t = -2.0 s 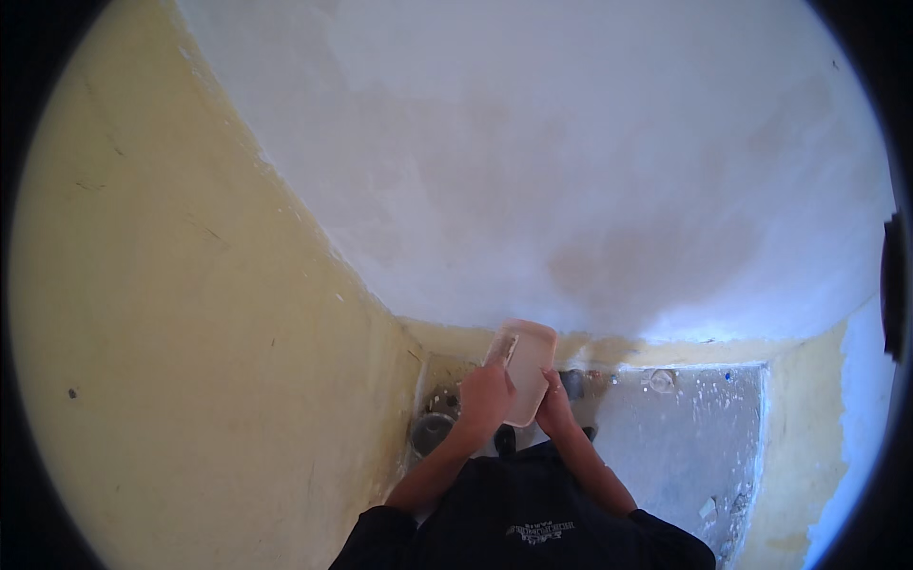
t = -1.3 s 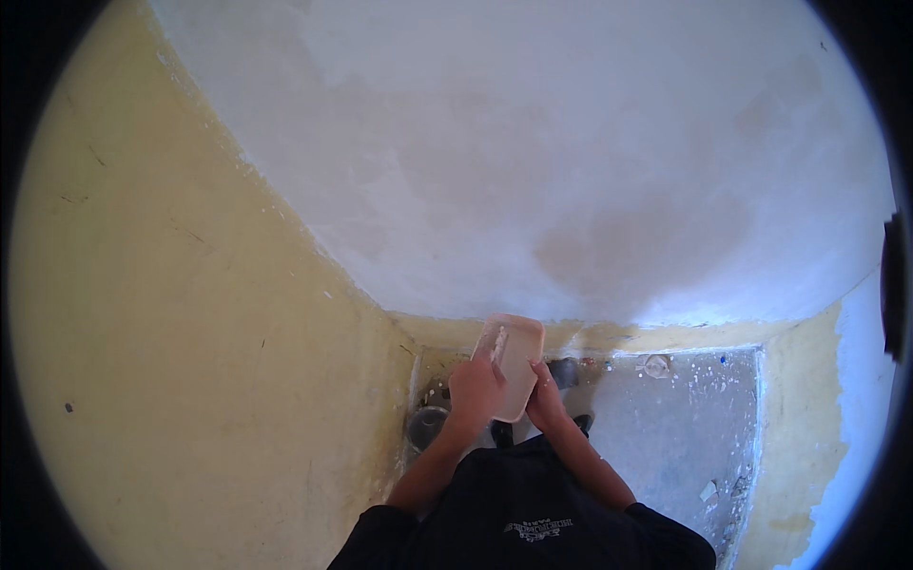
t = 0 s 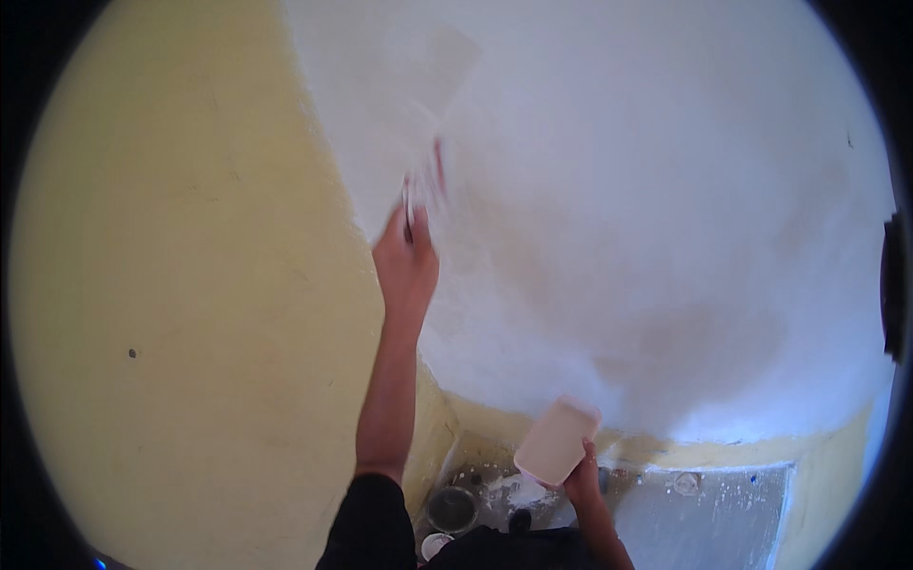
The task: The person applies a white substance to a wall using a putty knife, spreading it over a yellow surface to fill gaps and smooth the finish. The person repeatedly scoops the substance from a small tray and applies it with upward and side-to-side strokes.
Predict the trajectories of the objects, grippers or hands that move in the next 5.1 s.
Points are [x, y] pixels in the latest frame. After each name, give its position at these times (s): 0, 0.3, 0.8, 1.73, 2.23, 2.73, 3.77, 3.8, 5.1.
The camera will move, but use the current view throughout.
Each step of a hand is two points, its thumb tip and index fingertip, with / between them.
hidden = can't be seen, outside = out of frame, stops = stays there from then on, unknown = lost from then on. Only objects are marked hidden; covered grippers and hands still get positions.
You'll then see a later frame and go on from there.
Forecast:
red plastic putty scraper: [429, 180] [464, 113] [369, 97] [514, 238] [419, 138] [385, 129] [566, 184] [561, 182] [524, 307]
left hand: [421, 220]/[420, 203] [462, 146]/[462, 112] [371, 121]/[364, 111] [502, 275]/[508, 245] [439, 178]/[423, 155] [403, 166]/[384, 136] [542, 227]/[543, 190] [525, 228]/[525, 192] [514, 339]/[515, 326]
right hand: [587, 439]/[570, 431] [593, 443]/[576, 435] [591, 448]/[577, 438] [586, 451]/[570, 441] [578, 457]/[563, 445] [579, 451]/[565, 439] [585, 453]/[570, 442] [585, 454]/[570, 443] [586, 447]/[568, 435]

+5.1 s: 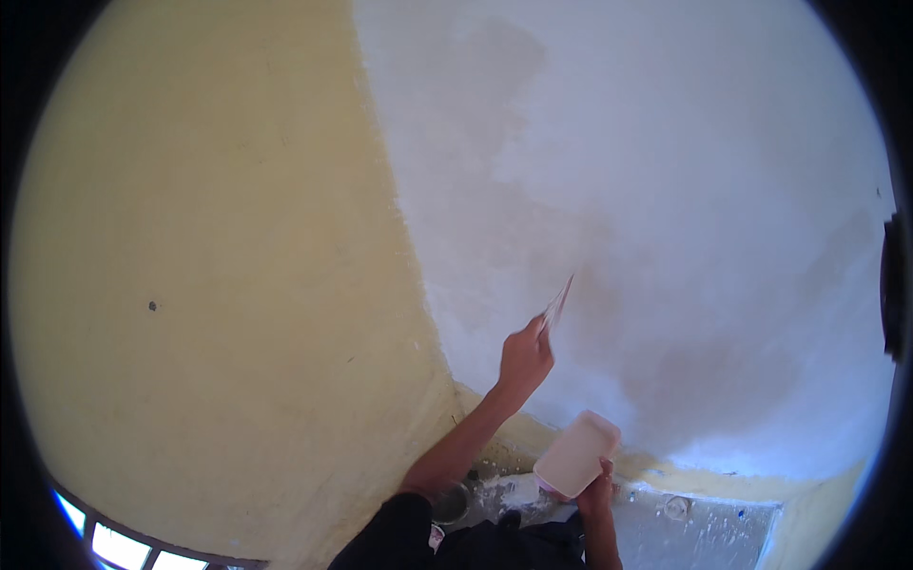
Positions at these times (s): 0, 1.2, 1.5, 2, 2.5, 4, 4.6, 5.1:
red plastic putty scraper: [558, 302] [562, 426] [560, 423] [557, 317] [700, 229] [715, 180] [537, 53] [580, 235]
pink rectangular putty tray: [576, 455] [578, 431] [584, 425] [624, 432] [652, 455] [708, 451] [691, 447] [649, 445]
left hand: [544, 334]/[547, 321] [548, 428]/[553, 424] [544, 427]/[547, 422] [550, 332]/[548, 316] [690, 284]/[695, 245] [717, 228]/[714, 183] [533, 102]/[530, 74] [570, 285]/[580, 246]
right hand: [604, 456]/[587, 441] [599, 420]/[582, 419] [606, 418]/[589, 416] [653, 424]/[630, 420] [681, 447]/[661, 441] [735, 439]/[714, 433] [720, 436]/[696, 430] [679, 436]/[657, 430]

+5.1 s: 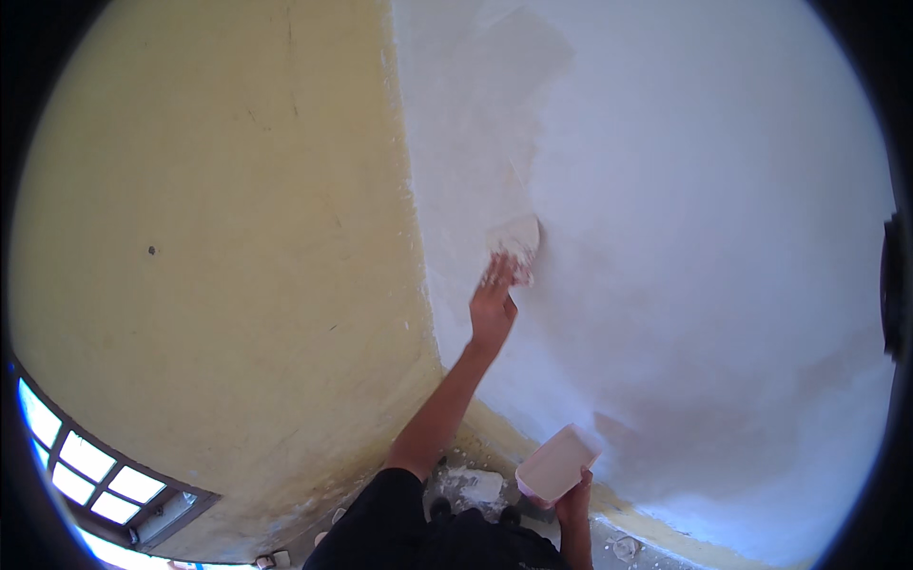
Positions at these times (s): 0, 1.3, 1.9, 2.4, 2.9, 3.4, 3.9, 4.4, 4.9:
red plastic putty scraper: [516, 248] [436, 226] [638, 189] [577, 286] [452, 233] [658, 215] [439, 277] [459, 336] [509, 272]
pink rectangular putty tray: [555, 465] [541, 461] [539, 455] [543, 460] [536, 455] [541, 471] [542, 457] stops
left hand: [499, 291]/[511, 257] [447, 237]/[449, 237] [608, 248]/[612, 208] [565, 331]/[571, 297] [460, 250]/[461, 240] [625, 283]/[628, 244] [452, 305]/[445, 291] [463, 353]/[466, 348] [518, 313]/[513, 292]
right hand: [585, 466]/[569, 453] [572, 463]/[557, 448] [567, 458]/[554, 443] [572, 464]/[558, 448] [564, 459]/[550, 445] [568, 466]/[555, 452] [568, 463]/[557, 448] stops

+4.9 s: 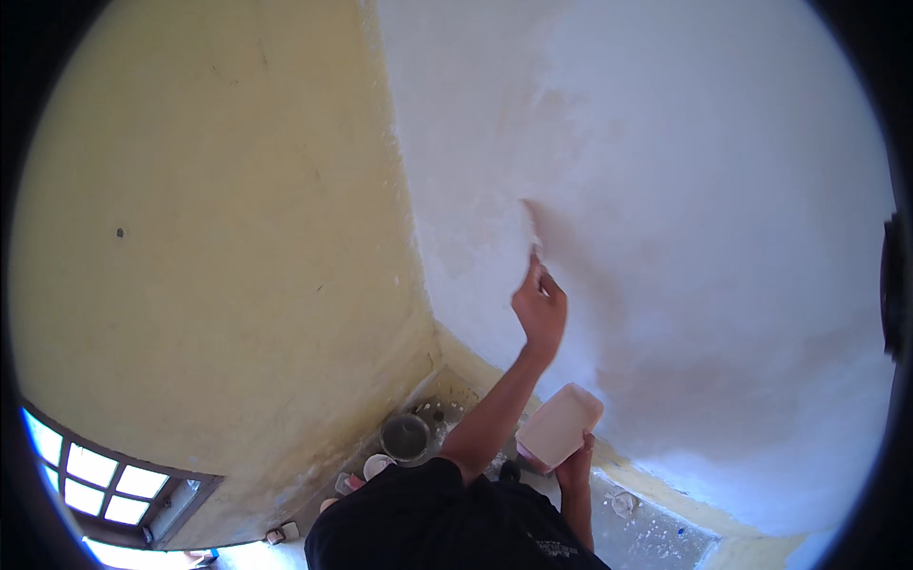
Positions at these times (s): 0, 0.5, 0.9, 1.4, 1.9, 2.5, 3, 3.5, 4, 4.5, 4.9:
red plastic putty scraper: [529, 231] [520, 240] [485, 354] [463, 248] [530, 252] [473, 207] [548, 378] [529, 396] [512, 403] [488, 402] [484, 391]
pink rectangular putty tray: [559, 426] [559, 428] [559, 429] [556, 427] [557, 428] [558, 430] [552, 420] [525, 422] [506, 418] [511, 411] [513, 405]
left hand: [540, 277]/[534, 253] [520, 279]/[515, 251] [486, 356]/[487, 357] [456, 254]/[461, 246] [532, 292]/[532, 267] [489, 237]/[484, 218] [529, 373]/[532, 366] [520, 417]/[521, 406] [495, 410]/[493, 402] [470, 401]/[475, 395] [462, 400]/[473, 390]

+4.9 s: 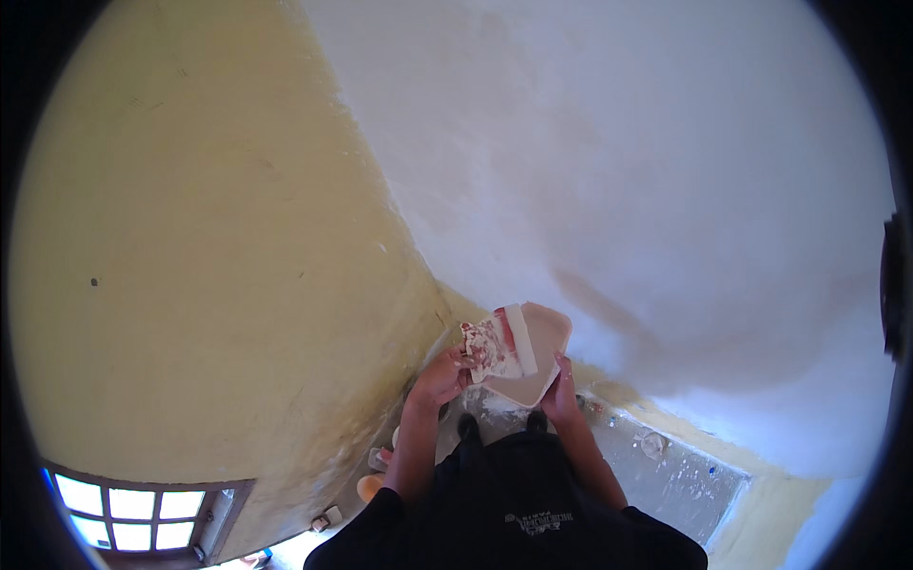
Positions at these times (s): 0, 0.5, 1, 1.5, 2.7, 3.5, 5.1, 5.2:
red plastic putty scraper: [498, 345] [432, 170] [457, 259] [443, 175] [547, 266] [483, 177] [446, 220] [448, 214]
pink rectangular putty tray: [531, 355] [544, 367] [570, 371] [586, 381] [595, 389] [593, 388] [602, 393] [601, 393]
left hand: [477, 357]/[487, 345] [454, 202]/[436, 181] [455, 268]/[459, 269] [441, 188]/[447, 189] [546, 297]/[543, 273] [495, 207]/[500, 199] [445, 228]/[452, 226] [449, 224]/[457, 222]
right hand: [558, 354]/[541, 344] [572, 364]/[553, 353] [598, 365]/[577, 354] [613, 370]/[593, 362] [623, 383]/[603, 373] [621, 384]/[600, 375] [629, 390]/[611, 380] [630, 390]/[611, 380]

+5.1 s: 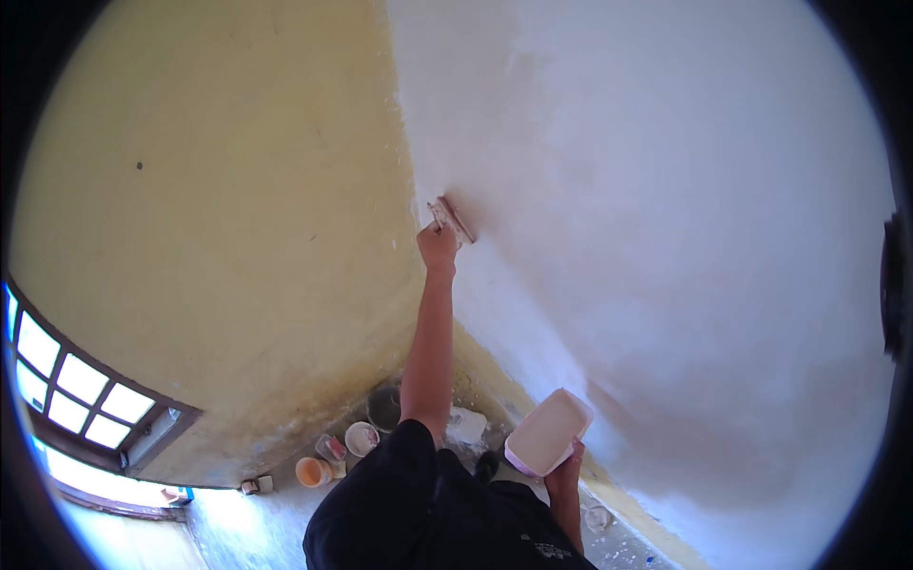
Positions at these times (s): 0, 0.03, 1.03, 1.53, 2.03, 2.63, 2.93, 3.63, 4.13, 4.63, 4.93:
red plastic putty scraper: [451, 219] [454, 214] [457, 223] [555, 167] [484, 121] [431, 186] [474, 124] [497, 213] [441, 268] [526, 231] [536, 319]
pink rectangular putty tray: [548, 432] [547, 432] [559, 429] [551, 427] [549, 427] [548, 428] [546, 427] [542, 424] [549, 420] [550, 415] [545, 412]
left hand: [448, 226]/[455, 227] [452, 223]/[459, 224] [462, 240]/[466, 243] [551, 226]/[551, 196] [492, 175]/[486, 143] [428, 191]/[432, 190] [477, 155]/[479, 140] [496, 252]/[488, 232] [441, 277]/[442, 279] [525, 275]/[520, 250] [518, 329]/[526, 321]

